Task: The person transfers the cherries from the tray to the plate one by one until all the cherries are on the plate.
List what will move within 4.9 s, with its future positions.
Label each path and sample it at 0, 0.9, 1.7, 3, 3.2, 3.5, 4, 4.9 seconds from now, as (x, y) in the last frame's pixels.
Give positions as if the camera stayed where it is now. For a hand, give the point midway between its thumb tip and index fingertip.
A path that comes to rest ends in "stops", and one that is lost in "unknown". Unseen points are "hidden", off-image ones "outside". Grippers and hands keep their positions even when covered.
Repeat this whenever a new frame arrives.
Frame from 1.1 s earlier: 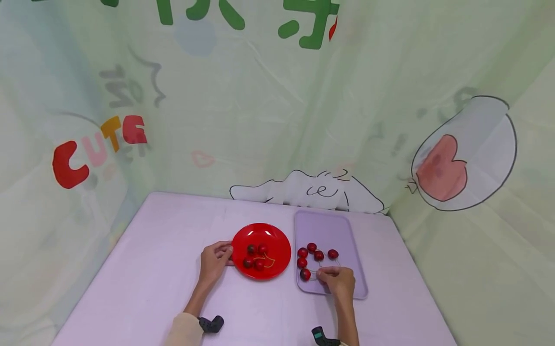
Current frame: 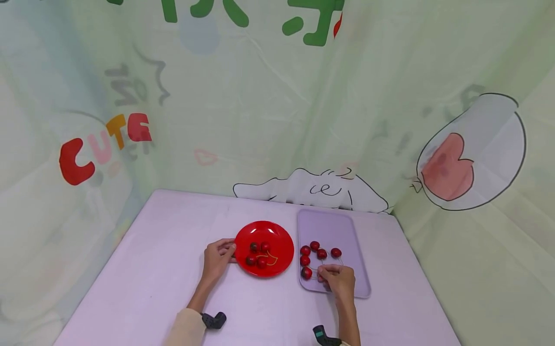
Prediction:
pair of red cherries: (305, 267) (305, 267) (306, 265) (301, 261) (300, 259) (297, 259) (291, 258) (284, 259)
right hand: (333, 267) (332, 265) (333, 263) (328, 259) (326, 258) (324, 258) (317, 254) (309, 255)

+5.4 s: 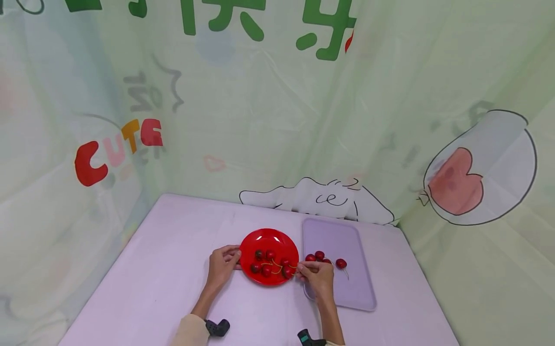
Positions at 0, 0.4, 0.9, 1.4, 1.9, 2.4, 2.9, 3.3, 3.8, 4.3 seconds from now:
right hand: (313, 263) (310, 263) (307, 262) (305, 262) (303, 263) (303, 262) (314, 259) (331, 257) (339, 259) (333, 264)

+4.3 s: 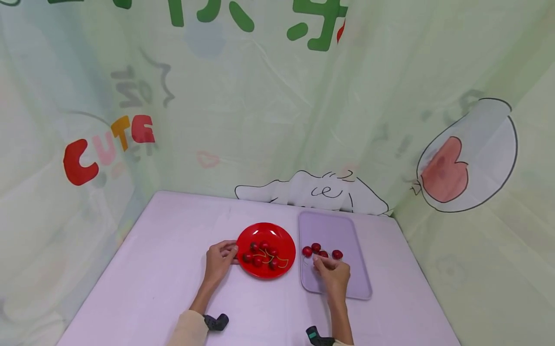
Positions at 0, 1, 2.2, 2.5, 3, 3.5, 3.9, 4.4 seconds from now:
single red cherry: (307, 251) (307, 251) (305, 252) (305, 251) (301, 249) (295, 250) (290, 250) (287, 252)
right hand: (330, 256) (319, 260) (325, 252) (326, 251) (323, 249) (316, 248) (311, 248) (307, 248)

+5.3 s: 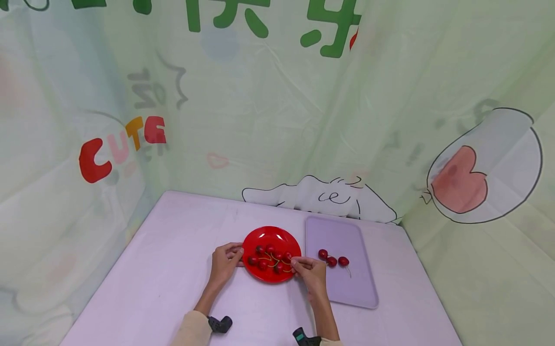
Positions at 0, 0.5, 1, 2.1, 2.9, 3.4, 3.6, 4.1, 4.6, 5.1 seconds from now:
right hand: (306, 258) (307, 261) (305, 263) (329, 258) (345, 263) (349, 264) (345, 264) (338, 261) stops

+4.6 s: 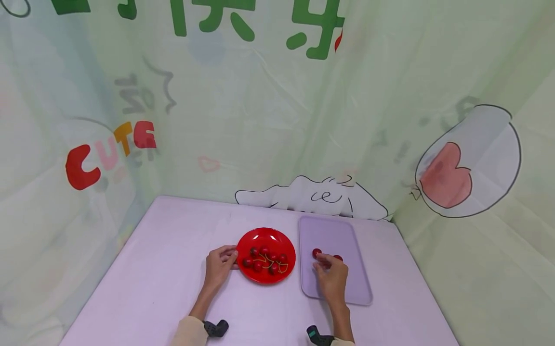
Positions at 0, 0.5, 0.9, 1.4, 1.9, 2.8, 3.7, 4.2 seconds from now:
single red cherry: hidden hidden (320, 262) (318, 263) (311, 259) (306, 259) (298, 256) (292, 254)

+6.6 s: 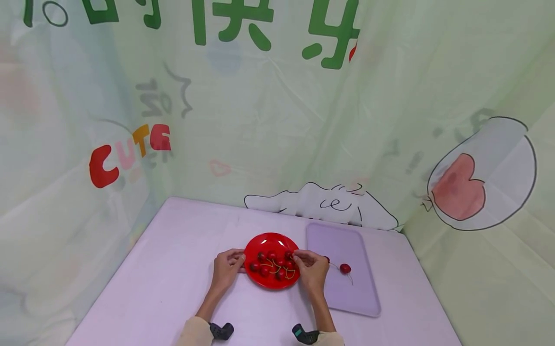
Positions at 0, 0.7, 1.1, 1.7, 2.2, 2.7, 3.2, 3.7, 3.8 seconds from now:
right hand: (308, 252) (303, 253) (301, 255) (298, 255) (300, 255) (309, 256) (318, 256) (331, 257) (334, 258)

